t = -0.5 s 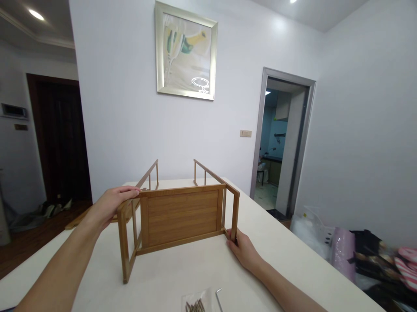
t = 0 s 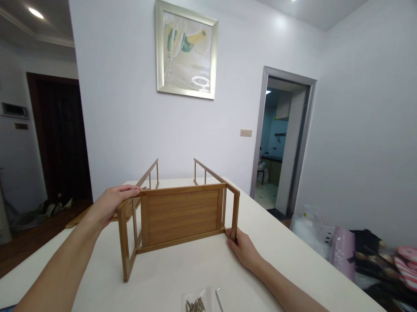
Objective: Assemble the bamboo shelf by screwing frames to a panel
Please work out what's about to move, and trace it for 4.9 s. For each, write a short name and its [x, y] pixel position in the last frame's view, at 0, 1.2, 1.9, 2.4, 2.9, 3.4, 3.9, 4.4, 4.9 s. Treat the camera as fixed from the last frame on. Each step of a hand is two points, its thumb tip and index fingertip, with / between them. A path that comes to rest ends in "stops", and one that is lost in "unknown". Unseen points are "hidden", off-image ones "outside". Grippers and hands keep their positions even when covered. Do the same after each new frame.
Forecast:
bamboo ladder-like side frame: [221, 199] [227, 201] [220, 199] [225, 200] [231, 201] [234, 205] [234, 207] stops
right hand: [231, 240]/[229, 236] [233, 238]/[233, 235] [232, 239]/[232, 237] [236, 227]/[237, 228] [246, 225]/[247, 226] [249, 228]/[250, 233] unknown

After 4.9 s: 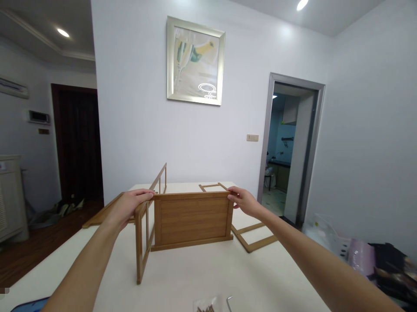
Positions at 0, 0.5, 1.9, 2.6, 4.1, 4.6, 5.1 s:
bamboo shelf panel: [194, 220] [202, 220] [206, 221] [248, 189] [227, 210] [236, 208] [221, 219]
bamboo ladder-like side frame: [150, 217] [150, 219] [164, 216] [173, 213] [180, 225] [178, 223] [165, 224]
left hand: [155, 194]/[155, 194] [160, 194]/[160, 192] [164, 191]/[162, 190] [148, 210]/[149, 204] [179, 236]/[177, 230] [197, 252]/[188, 234] [185, 249]/[186, 226]
right hand: [228, 196]/[225, 193] [235, 197]/[233, 192] [238, 213]/[236, 216] [276, 207]/[268, 207] [262, 210]/[258, 214] [267, 209]/[263, 212] [256, 213]/[253, 217]

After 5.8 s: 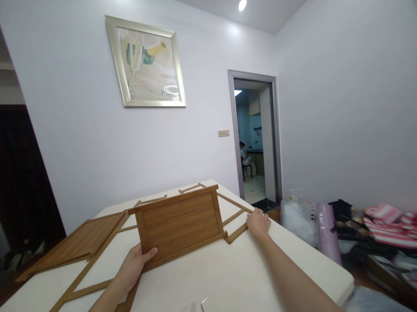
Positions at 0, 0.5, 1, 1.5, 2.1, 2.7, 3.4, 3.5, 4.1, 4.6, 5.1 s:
bamboo shelf panel: [180, 226] [181, 228] [177, 234] [170, 238] [167, 238] [166, 242] [171, 241] [172, 241] [168, 242] stops
bamboo ladder-like side frame: [223, 210] [225, 210] [220, 203] [210, 210] [201, 207] [206, 204] [209, 204] [210, 204] [209, 206] [205, 208] [203, 209]
left hand: [158, 245]/[160, 234] [157, 247]/[159, 237] [151, 255]/[153, 245] [141, 261]/[143, 253] [138, 255]/[136, 244] [127, 220]/[118, 220] [200, 206]/[201, 188] [202, 205]/[204, 181] [207, 189]/[211, 186] stops
right hand: [251, 213]/[254, 209] [262, 215]/[261, 214] [242, 193]/[241, 189] [224, 221]/[222, 211] [218, 241]/[213, 225] [216, 240]/[211, 226] [218, 239]/[212, 226] [217, 239]/[212, 227] [217, 239]/[213, 226] [218, 236]/[217, 231] [197, 302]/[182, 308]

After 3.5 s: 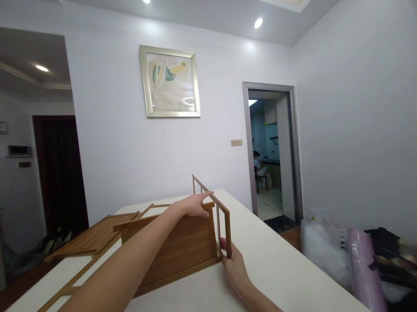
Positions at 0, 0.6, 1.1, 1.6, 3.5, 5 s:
left hand: [207, 216]/[212, 192] [213, 199]/[217, 197] stops
right hand: [221, 255]/[217, 240] [221, 255]/[218, 240] [221, 251]/[220, 245] outside outside [189, 292]/[191, 292]

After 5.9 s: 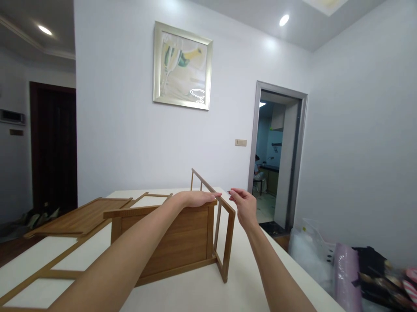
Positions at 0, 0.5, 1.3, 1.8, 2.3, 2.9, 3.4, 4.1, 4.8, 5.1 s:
right hand: [231, 190]/[232, 189] [227, 197]/[227, 198] [224, 199]/[225, 199] [225, 200]/[225, 199] [225, 200]/[225, 199] [225, 200]/[225, 197] [225, 200]/[224, 200] [225, 199]/[226, 196] stops

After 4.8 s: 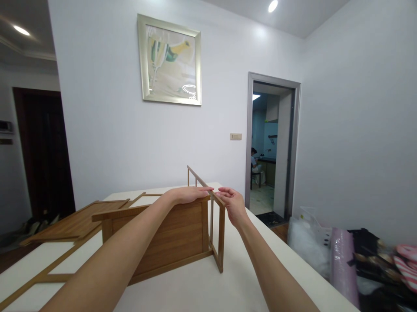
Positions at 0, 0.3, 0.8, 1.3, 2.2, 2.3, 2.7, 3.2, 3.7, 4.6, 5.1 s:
bamboo ladder-like side frame: [208, 213] [209, 213] [209, 213] [208, 213] [211, 215] [211, 215] [213, 217] [215, 220] stops
left hand: [210, 192]/[214, 189] [209, 192]/[213, 188] [208, 192]/[213, 188] [209, 192]/[214, 188] [210, 192]/[212, 189] [210, 195]/[212, 189] [205, 207]/[212, 189] [205, 209]/[212, 192] stops
right hand: [217, 193]/[219, 189] [216, 194]/[219, 190] [216, 193]/[217, 190] [215, 190]/[213, 191] [217, 200]/[213, 193] [217, 200]/[213, 193] [217, 200]/[213, 193] [218, 200]/[214, 198] [219, 199]/[215, 200] stops

